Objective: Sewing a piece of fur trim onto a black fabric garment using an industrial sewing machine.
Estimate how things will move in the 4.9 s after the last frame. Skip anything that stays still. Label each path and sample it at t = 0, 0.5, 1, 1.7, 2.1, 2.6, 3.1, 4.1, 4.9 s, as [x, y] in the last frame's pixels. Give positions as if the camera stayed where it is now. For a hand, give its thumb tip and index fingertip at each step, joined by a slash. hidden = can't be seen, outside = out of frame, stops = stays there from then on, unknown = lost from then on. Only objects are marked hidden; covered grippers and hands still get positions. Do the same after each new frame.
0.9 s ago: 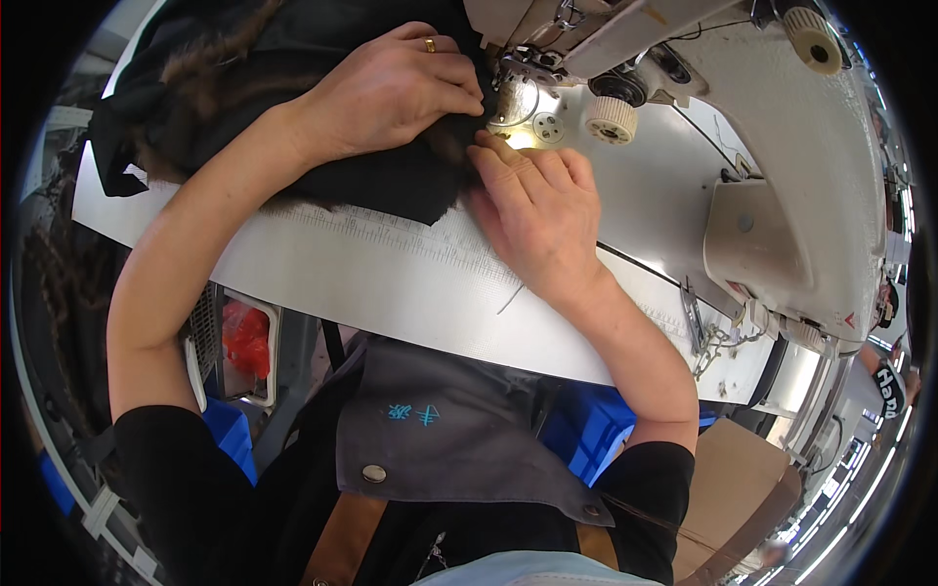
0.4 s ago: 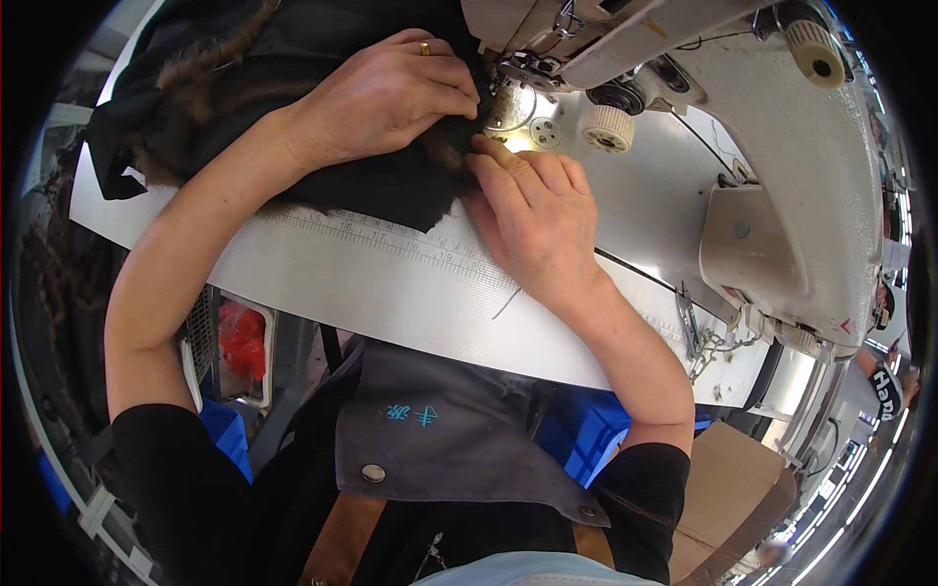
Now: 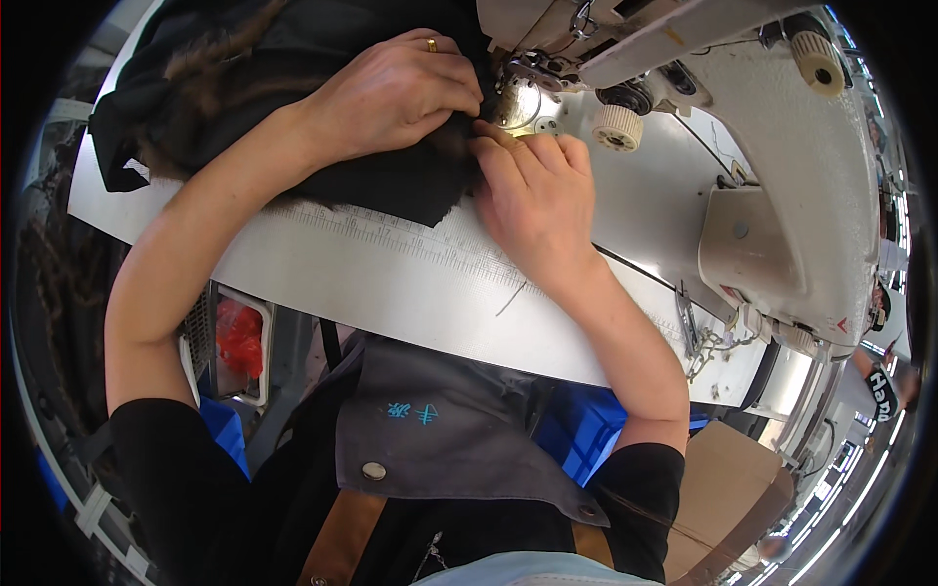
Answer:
black garment with brown fur trim: [271, 94] [277, 93] [274, 78] [253, 85] [321, 82] [305, 137] [266, 125] [270, 99] [241, 131]
left hand: [440, 104]/[470, 103] [449, 107]/[472, 104] [462, 76]/[487, 74] [368, 131]/[407, 67] [210, 64]/[208, 13] outside [434, 142]/[458, 121] [465, 85]/[474, 64] [426, 96]/[457, 57]
right hand: [493, 180]/[478, 142] [497, 180]/[488, 145] [505, 150]/[498, 115] [508, 184]/[521, 152] [438, 199]/[438, 169] [373, 277]/[356, 275] [399, 283]/[384, 289] [474, 171]/[474, 148] [538, 264]/[533, 234]

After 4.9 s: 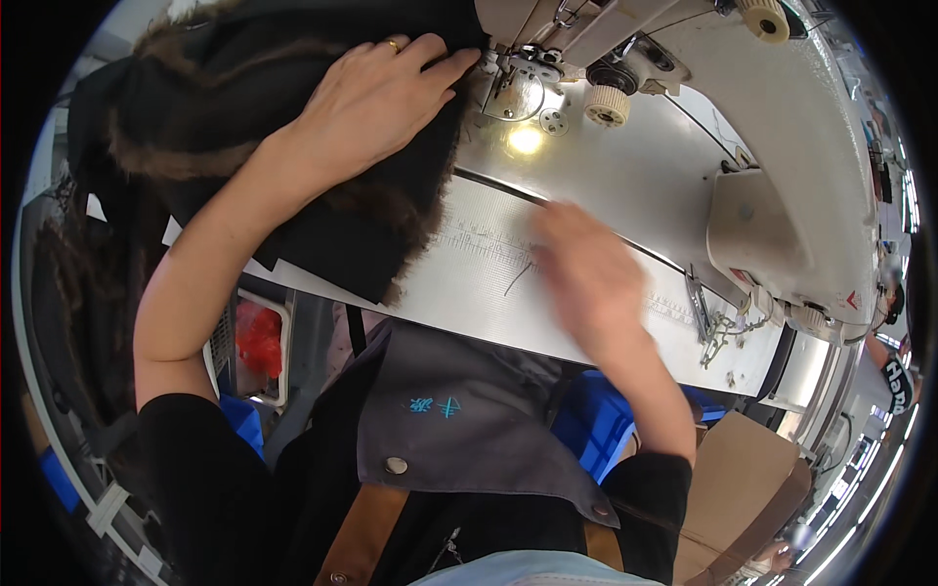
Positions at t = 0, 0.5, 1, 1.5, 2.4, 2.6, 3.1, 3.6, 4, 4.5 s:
black garment with brown fur trim: [264, 125] [278, 112] [252, 113] [252, 113] [359, 157] [251, 142] [230, 154] [241, 164] [266, 132] [270, 139]
metal thread snips on a chain: [698, 303] hidden hidden hidden [618, 281] [573, 216] [501, 112] [659, 234] stops
left hand: [440, 91]/[467, 54] [455, 98]/[476, 57] [546, 48]/[561, 30] [511, 83]/[533, 72] [369, 62]/[381, 21] [380, 67]/[385, 42] [386, 72]/[393, 39] [400, 115]/[404, 94] [466, 88]/[470, 72] [461, 100]/[469, 79]
right hand: [553, 249]/[546, 218] [666, 264]/[669, 255] [665, 250]/[666, 242] [661, 255]/[663, 249] [621, 297]/[632, 278] [560, 233]/[574, 197] [498, 128]/[513, 99] [517, 246]/[518, 206] [348, 242]/[323, 198] [439, 223]/[432, 197]

